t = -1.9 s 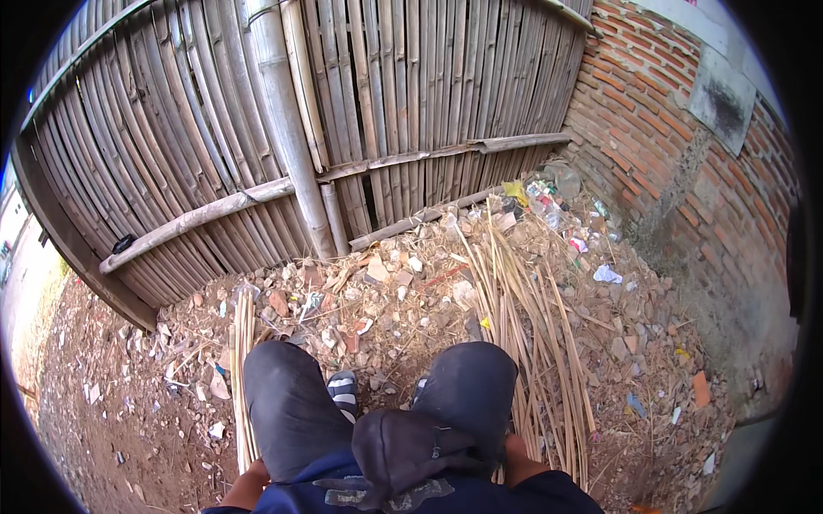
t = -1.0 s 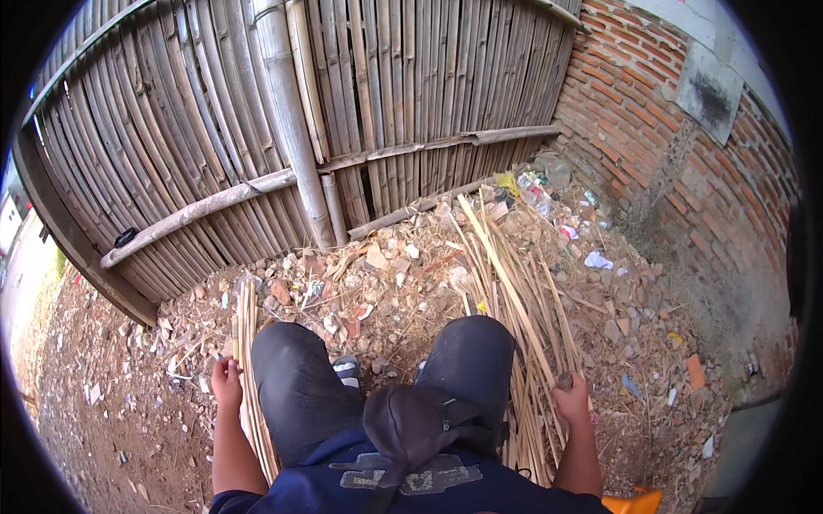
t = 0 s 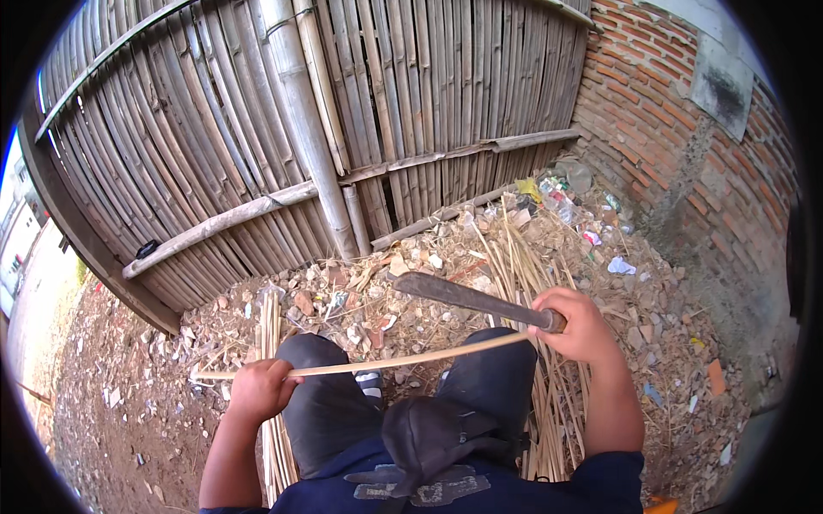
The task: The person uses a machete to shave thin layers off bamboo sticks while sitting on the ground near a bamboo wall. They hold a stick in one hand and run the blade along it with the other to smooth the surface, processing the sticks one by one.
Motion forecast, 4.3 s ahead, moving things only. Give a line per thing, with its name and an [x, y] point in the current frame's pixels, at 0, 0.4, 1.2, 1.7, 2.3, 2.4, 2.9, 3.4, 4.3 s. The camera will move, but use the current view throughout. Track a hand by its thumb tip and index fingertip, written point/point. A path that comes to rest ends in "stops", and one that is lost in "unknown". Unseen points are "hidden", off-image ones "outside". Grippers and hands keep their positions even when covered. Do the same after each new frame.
machete: [476, 299] [375, 311] [352, 299] [360, 294] [340, 326] [343, 329] [359, 279] [333, 329] [342, 317]
thin bamboo stick: [366, 365] [343, 348] [335, 347] stops
left hand: [303, 380]/[285, 376] [290, 417]/[284, 427] [291, 415]/[287, 428] [291, 414]/[286, 426] stops
right hand: [535, 333]/[537, 315] [434, 333]/[442, 314] [395, 322]/[406, 317] [401, 322]/[405, 317] [391, 336]/[395, 327] [389, 344]/[396, 337] [403, 314]/[408, 302] [390, 337]/[391, 328] [393, 335]/[394, 330]

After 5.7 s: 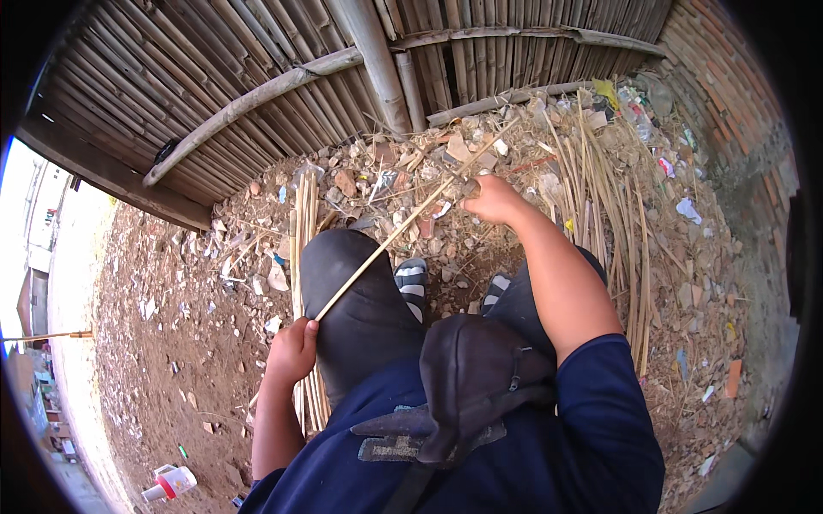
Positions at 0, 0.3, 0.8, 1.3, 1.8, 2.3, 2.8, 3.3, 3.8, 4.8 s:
machete: [431, 170] [380, 223] [391, 190] [386, 198] [402, 175] [396, 175] [390, 201] [391, 194] [405, 181] [407, 178]
thin bamboo stick: [379, 252] [381, 253] [377, 235] [370, 236] [372, 230] [378, 235] [377, 228] [377, 231] [378, 231] [381, 238]
right hand: [464, 201]/[470, 196] [451, 235]/[453, 225] [455, 221]/[458, 206] [447, 215]/[456, 198] [453, 212]/[454, 206] [453, 209]/[463, 198] [442, 229]/[447, 218] [448, 225]/[453, 219] [456, 219]/[458, 210] [458, 216]/[458, 205]

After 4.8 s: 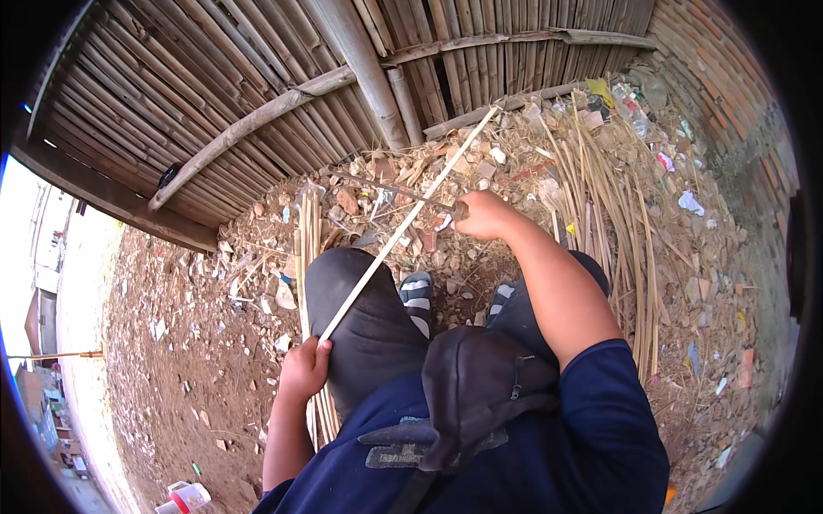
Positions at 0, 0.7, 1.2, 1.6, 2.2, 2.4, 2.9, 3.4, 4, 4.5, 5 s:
machete: [406, 194] [385, 204] [397, 191] [382, 218] [383, 217] [382, 216] [380, 226] [398, 212] [395, 189] [389, 197] [414, 158]
right hand: [458, 228]/[458, 217] [448, 237]/[448, 223] [452, 229]/[453, 216] [447, 243]/[447, 225] [445, 248]/[446, 230] [445, 245]/[445, 230] [445, 249]/[446, 233] [455, 240]/[458, 228] [457, 229]/[459, 219] [454, 230]/[454, 221] [465, 208]/[468, 197]

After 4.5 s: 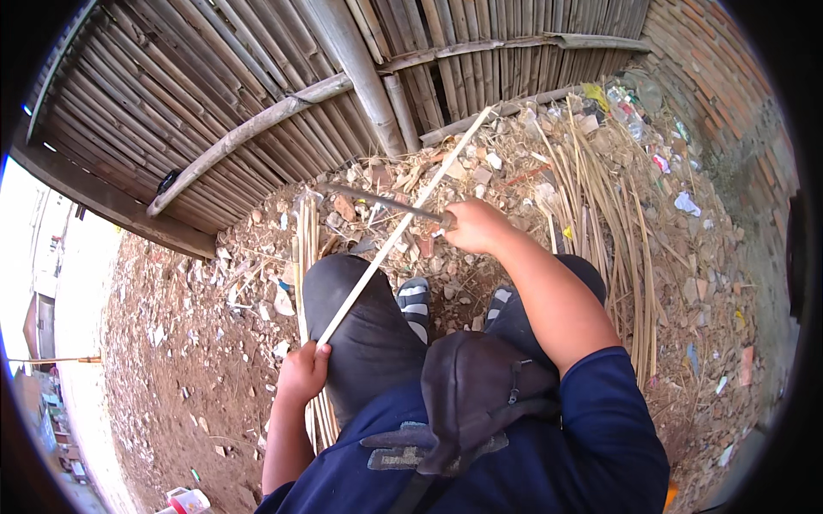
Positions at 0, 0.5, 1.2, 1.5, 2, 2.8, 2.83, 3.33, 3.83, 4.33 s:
machete: [388, 203] [413, 164] [392, 196] stops
right hand: [452, 236]/[452, 227] [463, 213]/[466, 203] [451, 235]/[453, 221] [449, 238]/[451, 227] [450, 235]/[449, 219] [447, 234]/[448, 220] stops

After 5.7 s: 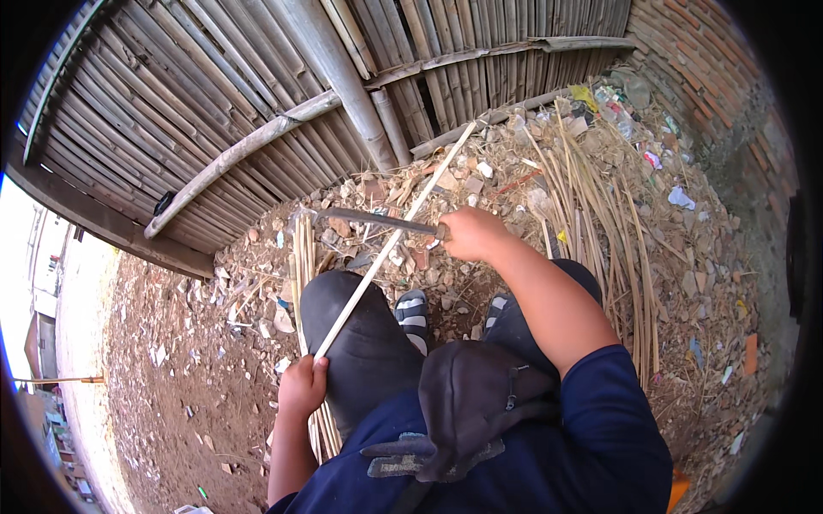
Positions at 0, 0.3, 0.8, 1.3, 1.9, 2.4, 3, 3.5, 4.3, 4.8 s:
machete: [386, 221] [416, 194] [432, 168] [407, 198] [377, 246] [376, 242] [366, 273] [370, 260] [381, 234] [379, 236]
right hand: [448, 246]/[446, 233] [464, 228]/[465, 219] [469, 215]/[473, 204] [450, 235]/[455, 225] [445, 256]/[445, 247] [444, 258]/[442, 249] [439, 272]/[438, 265] [442, 271]/[438, 257] [448, 257]/[438, 236] [442, 257]/[444, 242]

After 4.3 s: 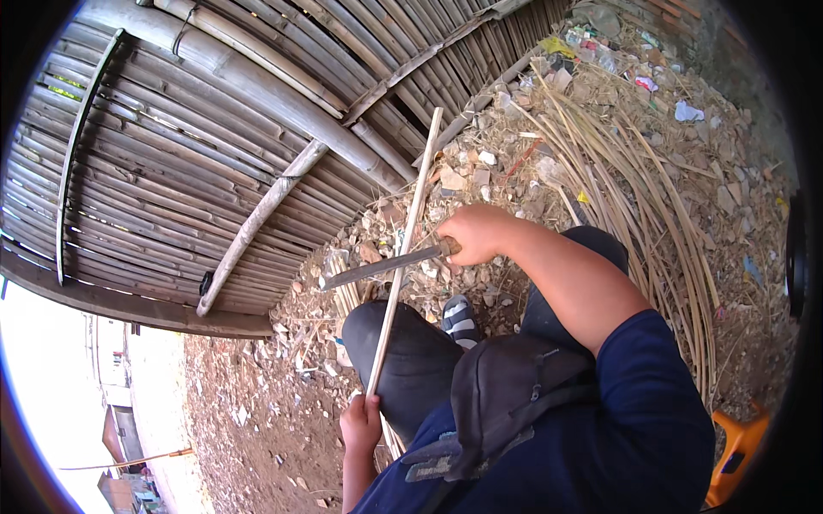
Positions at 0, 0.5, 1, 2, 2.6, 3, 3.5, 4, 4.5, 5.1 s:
machete: [390, 263] [389, 265] [386, 252] [393, 267] [403, 238] [392, 254] [389, 250] [393, 236] [390, 260] [384, 253]
thin bamboo stick: [396, 280] [392, 280] [397, 305] [408, 319] [406, 315] [408, 310] [400, 304] [394, 294] [394, 292] [391, 287]
right hand: [457, 265]/[444, 247] [452, 267]/[452, 251] [453, 263]/[452, 248] [454, 265]/[454, 253] [459, 253]/[462, 242] [454, 268]/[460, 253] [449, 265]/[454, 252] [449, 257]/[452, 245] [454, 267]/[456, 256] [450, 264]/[450, 254]

